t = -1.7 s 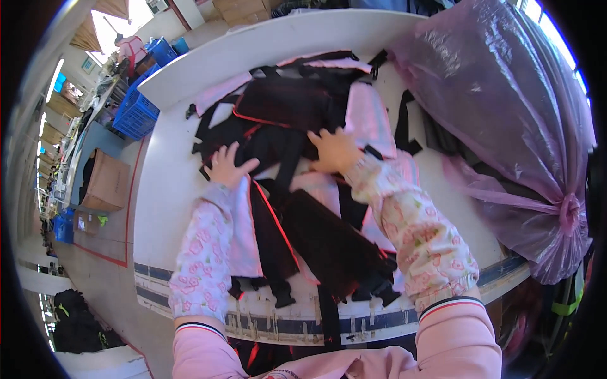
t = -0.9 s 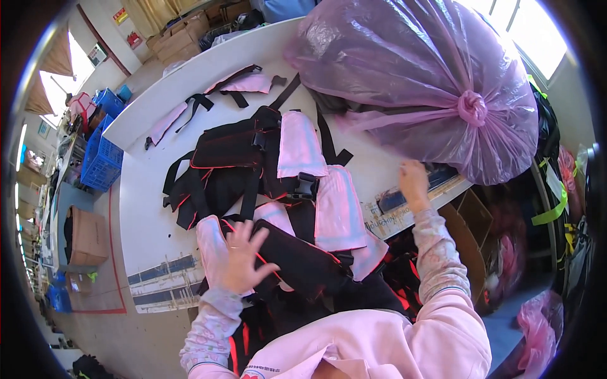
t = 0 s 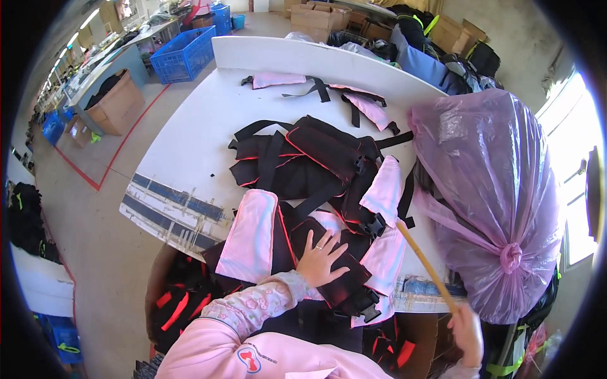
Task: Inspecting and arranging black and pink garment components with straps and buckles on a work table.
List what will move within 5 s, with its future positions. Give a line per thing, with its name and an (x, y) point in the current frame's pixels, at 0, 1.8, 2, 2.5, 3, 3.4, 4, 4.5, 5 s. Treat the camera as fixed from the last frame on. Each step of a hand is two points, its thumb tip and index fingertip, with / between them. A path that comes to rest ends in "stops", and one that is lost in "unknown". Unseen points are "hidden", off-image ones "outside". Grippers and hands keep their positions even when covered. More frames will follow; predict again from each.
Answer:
wooden stick: (427, 266) (300, 108) (339, 126) (415, 257) (415, 263) stops
black padded piece with strap and buckle: (332, 265) (334, 276) (339, 280) (320, 259) (324, 259) (345, 286) (354, 294) (334, 297) (341, 322)
pink padded piece with black strap: (278, 81) (273, 112) (281, 121) (294, 133) stops
left hand: (347, 270)/(346, 246) (338, 267)/(342, 252) (338, 263)/(341, 251) (327, 249)/(330, 238) (340, 300)/(344, 282) (317, 283)/(321, 278) (319, 305)/(321, 298) (283, 295)/(301, 289) (291, 285)/(307, 283)
right hand: (458, 316)/(455, 313) (323, 101)/(322, 103) (370, 130)/(365, 125) (413, 288)/(420, 283) (357, 308)/(364, 301) (338, 304)/(350, 290) (339, 304)/(345, 298) (343, 326)/(354, 324) (343, 346)/(344, 343)

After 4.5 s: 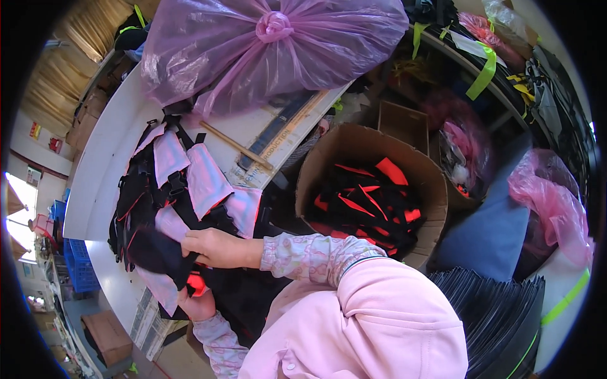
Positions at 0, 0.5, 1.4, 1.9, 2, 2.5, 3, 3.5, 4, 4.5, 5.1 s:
black padded piece with strap and buckle: (166, 256) (170, 266) (177, 261) (173, 258) (173, 254) (158, 231) (165, 243) (132, 230) (213, 225) (312, 207) hidden
pink and black padded piece: (159, 288) (159, 288) (159, 288) (159, 288) (159, 288) (159, 288) (159, 288) (159, 288) (159, 288) (137, 276) (189, 246)
left hand: (180, 285)/(182, 269) (162, 277)/(172, 264) (169, 296)/(175, 270) (179, 285)/(163, 275) (172, 276)/(160, 264) (144, 250)/(138, 238) (145, 237)/(156, 227) (108, 200)/(110, 213) (97, 232)/(108, 232) (149, 282)/(138, 279) (185, 257)/(177, 243)
right hand: (198, 260)/(189, 254) (176, 279)/(184, 275) (188, 243)/(190, 240) (176, 233)/(179, 248) (177, 225)/(179, 240) (181, 257)/(185, 230) (182, 270)/(177, 239) (183, 265)/(196, 262) (337, 224)/(330, 220) (319, 234)/(311, 224) (227, 257)/(198, 239)

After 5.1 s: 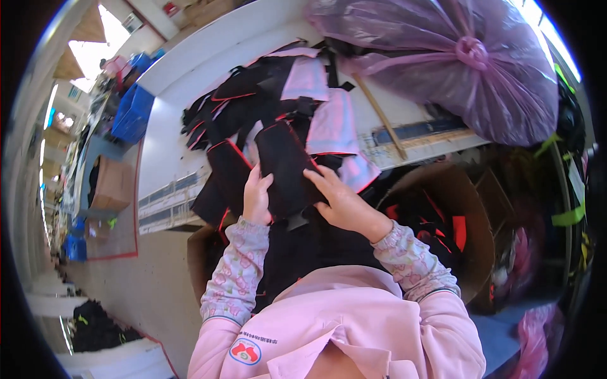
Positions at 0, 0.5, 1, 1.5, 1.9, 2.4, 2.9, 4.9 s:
pink and black padded piece: (287, 169) (291, 166) (300, 161) (294, 162) (300, 182) (298, 178) (299, 165) (302, 160)
left hand: (273, 175)/(272, 157) (272, 173)/(266, 155) (294, 193)/(281, 170) (265, 184)/(264, 176) (279, 181)/(288, 175) (274, 167)/(283, 165) (281, 168)/(290, 166) (304, 157)/(298, 155)
right hand: (320, 204)/(309, 171) (314, 202)/(309, 187) (301, 182)/(309, 173) (291, 188)/(298, 178) (308, 171)/(316, 164) (318, 154)/(306, 151) (347, 149)/(345, 151) (304, 180)/(312, 168)

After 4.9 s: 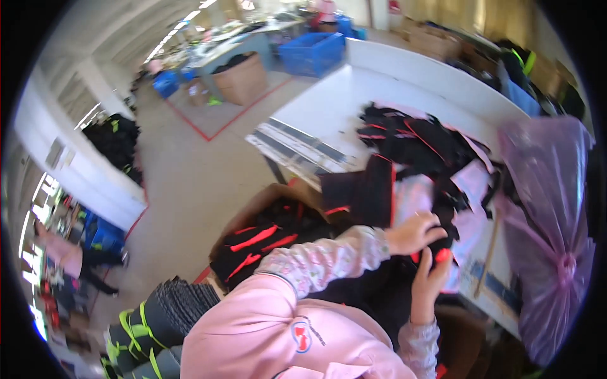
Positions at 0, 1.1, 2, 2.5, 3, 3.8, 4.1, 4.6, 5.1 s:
pink and black padded piece: (440, 237) (399, 197) hidden hidden hidden hidden hidden hidden hidden
black padded piece with red edging: (377, 191) hidden (401, 204) (400, 214) (410, 226) (434, 222) (435, 235) (426, 246) (442, 231)
left hand: (440, 235)/(436, 229) (395, 117)/(391, 118) (404, 219)/(405, 215) (393, 237)/(403, 219) (401, 236)/(411, 227) (409, 222)/(413, 224) (410, 225)/(416, 230) (405, 215)/(417, 217) (432, 211)/(433, 214)
right hand: (429, 250)/(439, 246) (401, 327)/(402, 326) (420, 248)/(433, 226) (416, 233)/(415, 228) (437, 241)/(435, 232) (447, 239)/(444, 241) (447, 251)/(446, 254) (453, 246)/(445, 246) (425, 246)/(450, 237)

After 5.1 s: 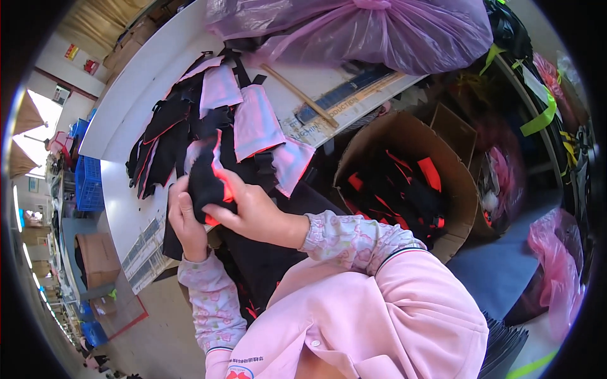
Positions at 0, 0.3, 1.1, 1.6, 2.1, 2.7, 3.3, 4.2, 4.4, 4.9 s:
black padded piece with red edging: (209, 180) (202, 190) (159, 225) hidden hidden hidden hidden hidden hidden hidden
black padded piece with red edging and strap: (173, 232) (173, 232) (173, 232) (190, 217) (197, 184) (234, 175) (235, 179) (213, 194) (200, 193) (217, 170)
left hand: (182, 190)/(193, 181) (188, 190)/(196, 192) (105, 189)/(108, 195) (187, 231)/(171, 227) (200, 188)/(191, 183) (260, 199)/(247, 183) (257, 203)/(243, 186) (225, 211)/(230, 192) (213, 219)/(219, 202) (211, 203)/(218, 193)
right hand: (213, 210)/(219, 171) (209, 218)/(219, 185) (290, 259)/(301, 255) (415, 235)/(414, 226) (241, 213)/(216, 191) (262, 173)/(255, 174) (254, 168)/(245, 165) (244, 178)/(240, 177) (235, 192)/(234, 189) (226, 185)/(233, 179)

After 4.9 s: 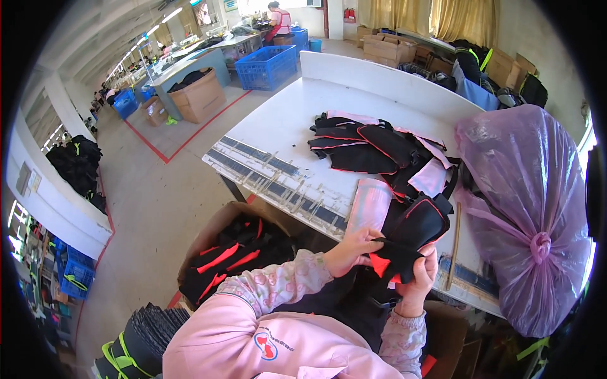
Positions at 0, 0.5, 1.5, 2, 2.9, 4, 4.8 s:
black padded piece with red edging and strap: (410, 237) (395, 257) (390, 236) (383, 233) (368, 210) hidden hidden
pink and black padded piece: (368, 208) (368, 208) (368, 208) (368, 208) (368, 208) (354, 200) (373, 226)
left hand: (379, 240)/(385, 241) (371, 251)/(382, 260) (385, 246)/(385, 233) (387, 238)/(385, 236) (354, 137)/(353, 143) (360, 160)/(368, 152) (356, 264)/(368, 246)
right hand: (420, 260)/(417, 257) (426, 263)/(420, 263) (370, 256)/(406, 241) (363, 255)/(396, 235) (382, 327)/(384, 328) (363, 244)/(387, 209) (362, 266)/(375, 251)

